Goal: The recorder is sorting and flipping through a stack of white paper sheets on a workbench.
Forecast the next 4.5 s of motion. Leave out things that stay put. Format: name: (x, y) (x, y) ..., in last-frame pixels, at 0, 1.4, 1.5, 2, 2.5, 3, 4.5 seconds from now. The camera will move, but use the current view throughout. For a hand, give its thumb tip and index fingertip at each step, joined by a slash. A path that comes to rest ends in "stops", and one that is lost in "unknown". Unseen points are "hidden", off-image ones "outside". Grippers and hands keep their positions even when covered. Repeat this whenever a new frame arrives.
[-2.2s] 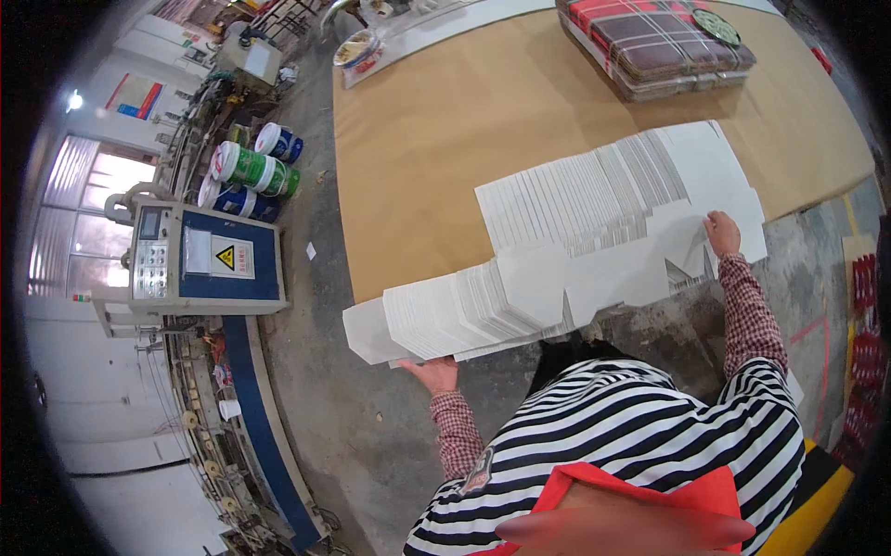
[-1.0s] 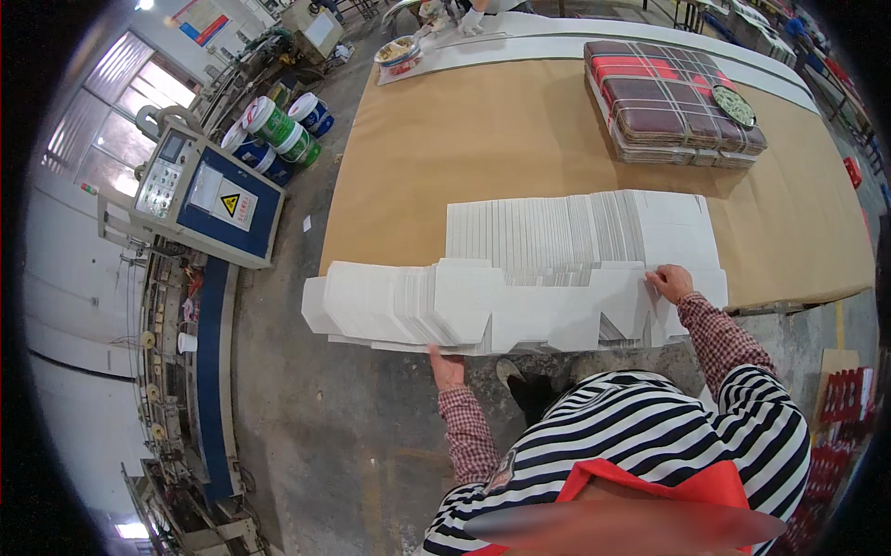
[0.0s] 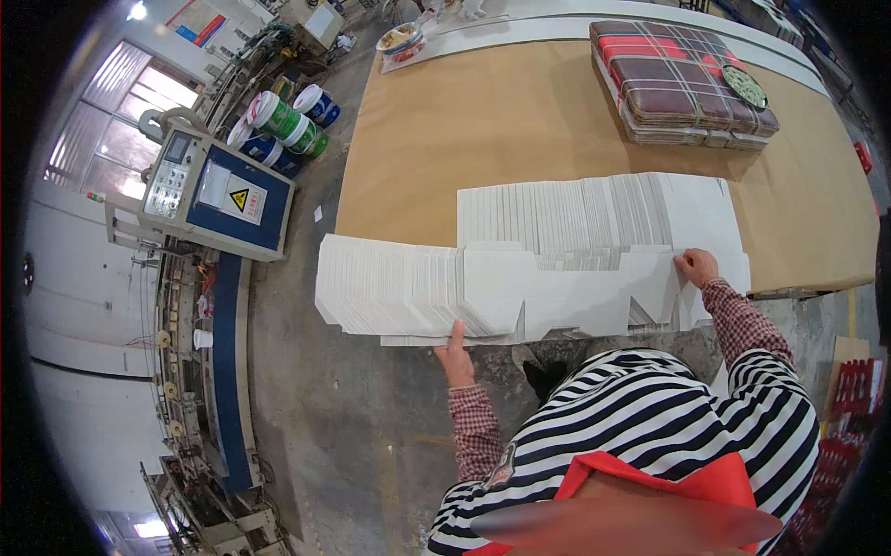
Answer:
left hand: (454, 323)/(441, 316) (427, 318)/(418, 315) (422, 323)/(419, 315) (422, 322)/(417, 316) (423, 322)/(418, 315) (421, 324)/(414, 318) (417, 328)/(420, 321)

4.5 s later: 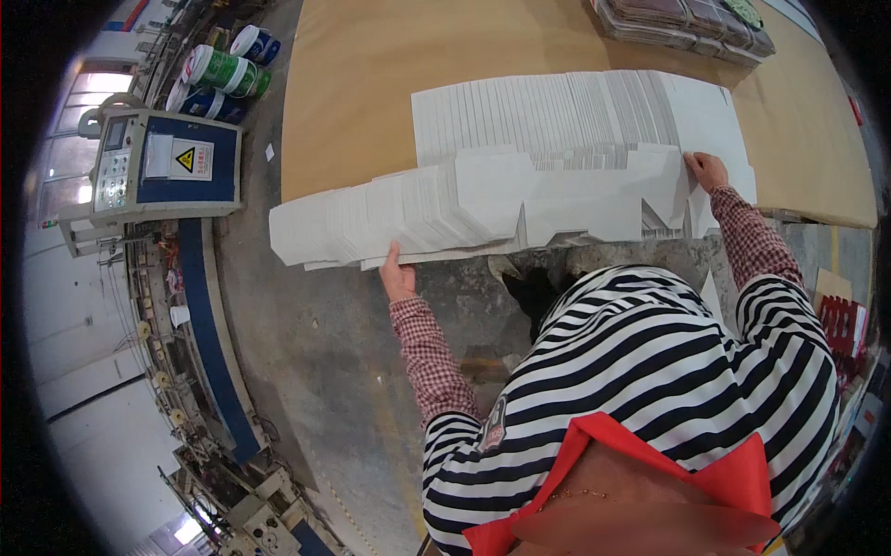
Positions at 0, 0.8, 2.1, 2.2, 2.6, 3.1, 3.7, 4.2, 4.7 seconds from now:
fanned stack of white die-cut paper sheets: (490, 199) (499, 194) (500, 197) (497, 200) (488, 204) (496, 200) (482, 190) (477, 187) (443, 197)
left hand: (387, 244)/(390, 237) (405, 229)/(393, 230) (383, 241)/(395, 236) (385, 239)/(397, 236) (375, 244)/(386, 243) (387, 238)/(402, 237) (397, 243)/(422, 247) (405, 235)/(424, 254) (405, 245)/(428, 244)
right hand: (685, 153)/(694, 165) (695, 154)/(703, 164) (699, 156)/(708, 169) (702, 157)/(710, 170) (695, 150)/(701, 160) (702, 152)/(710, 164) (716, 163)/(724, 180) (664, 123)/(675, 142) (468, 150)/(466, 144)

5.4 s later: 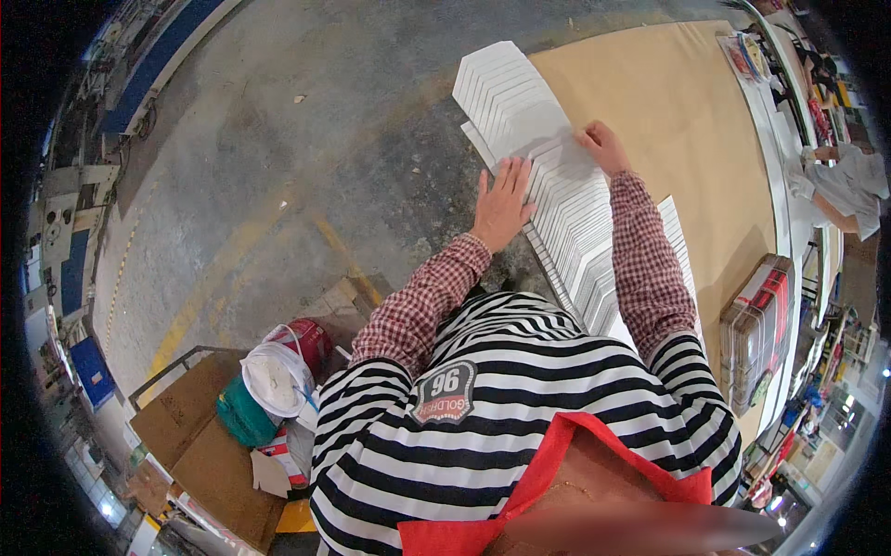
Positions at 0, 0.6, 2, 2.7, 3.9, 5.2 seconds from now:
left hand: (532, 206)/(526, 166) (526, 206)/(521, 168) (526, 219)/(523, 180) (537, 239)/(535, 198) (530, 227)/(527, 191) (529, 230)/(524, 190)
right hand: (576, 138)/(579, 141) (570, 155)/(575, 157) (570, 151)/(571, 153) (578, 172)/(583, 177) (573, 166)/(584, 166) (573, 170)/(577, 173)

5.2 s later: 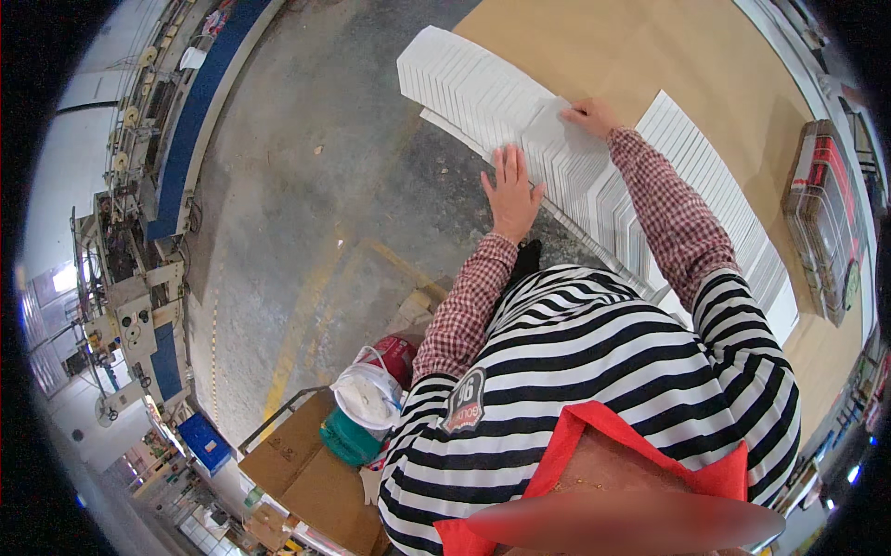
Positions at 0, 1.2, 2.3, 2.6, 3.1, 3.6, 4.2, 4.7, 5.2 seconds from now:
left hand: (542, 186)/(518, 151) (556, 196)/(531, 157) (557, 195)/(530, 156) (555, 197)/(531, 158) (561, 199)/(539, 161) stops
right hand: (563, 112)/(572, 114) (571, 124)/(589, 126) (574, 120)/(587, 127) (574, 124)/(580, 124) (576, 125)/(586, 126) (577, 128)/(586, 128) (582, 126)/(592, 127) (588, 138)/(597, 136) (574, 127)/(583, 122)

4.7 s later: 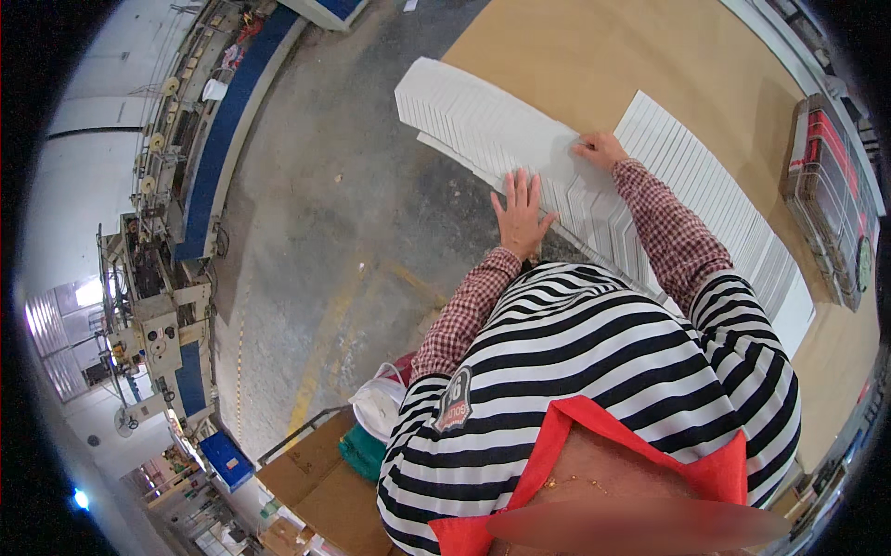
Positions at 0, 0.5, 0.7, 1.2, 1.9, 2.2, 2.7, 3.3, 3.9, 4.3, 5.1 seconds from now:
fanned stack of white die-cut paper sheets: (592, 202) (587, 196) (585, 202) (586, 201) (596, 223) (619, 222) (655, 251) (666, 258) (665, 254) (671, 255) (672, 263)
left hand: (555, 215)/(534, 176) (553, 211)/(529, 177) (551, 210)/(529, 177) (552, 212)/(529, 177) (545, 177)/(547, 190) (554, 176)/(566, 185) (519, 169)/(561, 177) (567, 239)/(599, 227) (618, 249)/(609, 233) (629, 260)/(629, 246) (626, 257)/(617, 237)
right hand: (576, 150)/(585, 148) (561, 140)/(570, 135) (567, 146)/(576, 148) (575, 133)/(580, 134) (580, 157)/(586, 158) (655, 175)/(665, 164) (743, 332)/(750, 335) (739, 332)/(747, 334) (741, 338)/(751, 336) (745, 346)/(755, 344) (750, 350)/(759, 349)

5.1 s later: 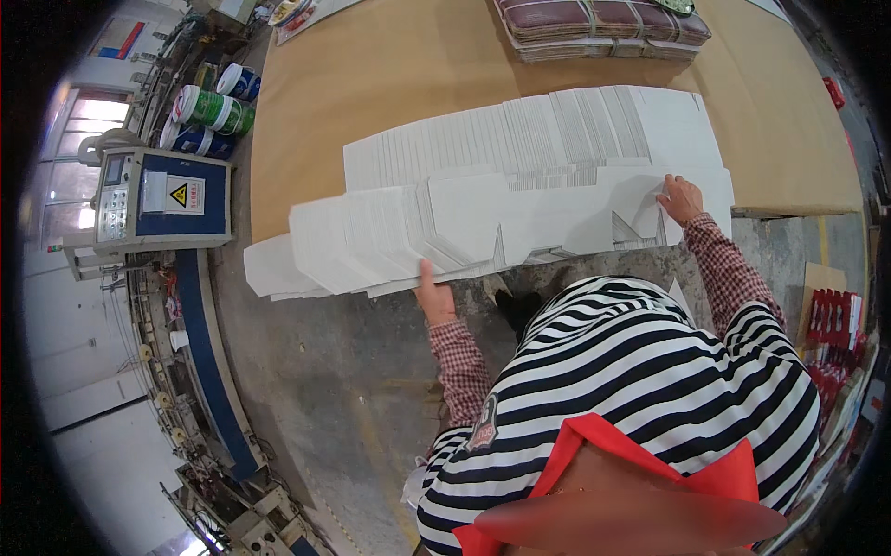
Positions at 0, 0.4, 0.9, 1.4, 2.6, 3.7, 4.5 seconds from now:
left hand: (421, 261)/(414, 251) (416, 267)/(410, 256) (404, 269)/(399, 259) (394, 264)/(396, 256) (397, 265)/(384, 260) (380, 270)/(380, 262) (401, 269)/(396, 263)
right hand: (661, 197)/(670, 184) (666, 194)/(674, 182) (665, 196)/(675, 184) (663, 198)/(672, 188) (678, 194)/(686, 184) (680, 194)/(686, 186) (690, 194)/(695, 187)

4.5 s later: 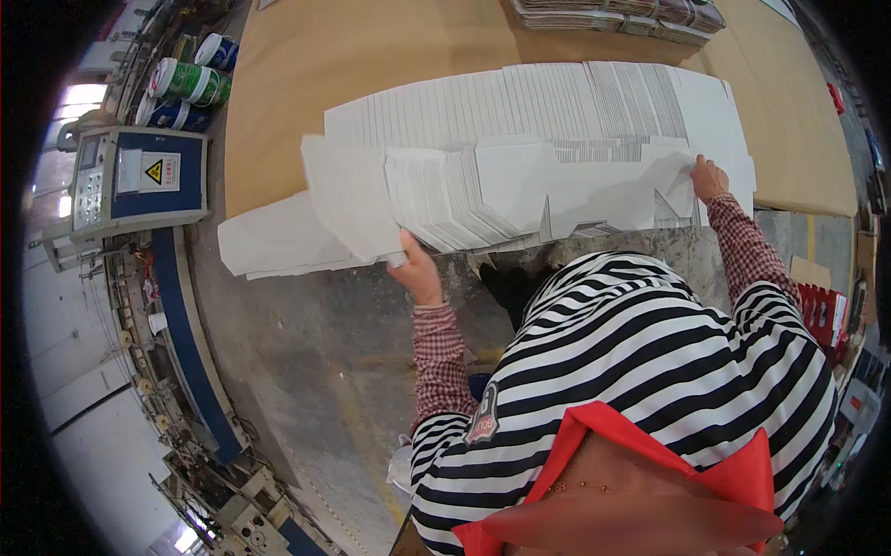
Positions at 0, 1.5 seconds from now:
left hand: (405, 233)/(398, 226) (376, 238)/(369, 234)

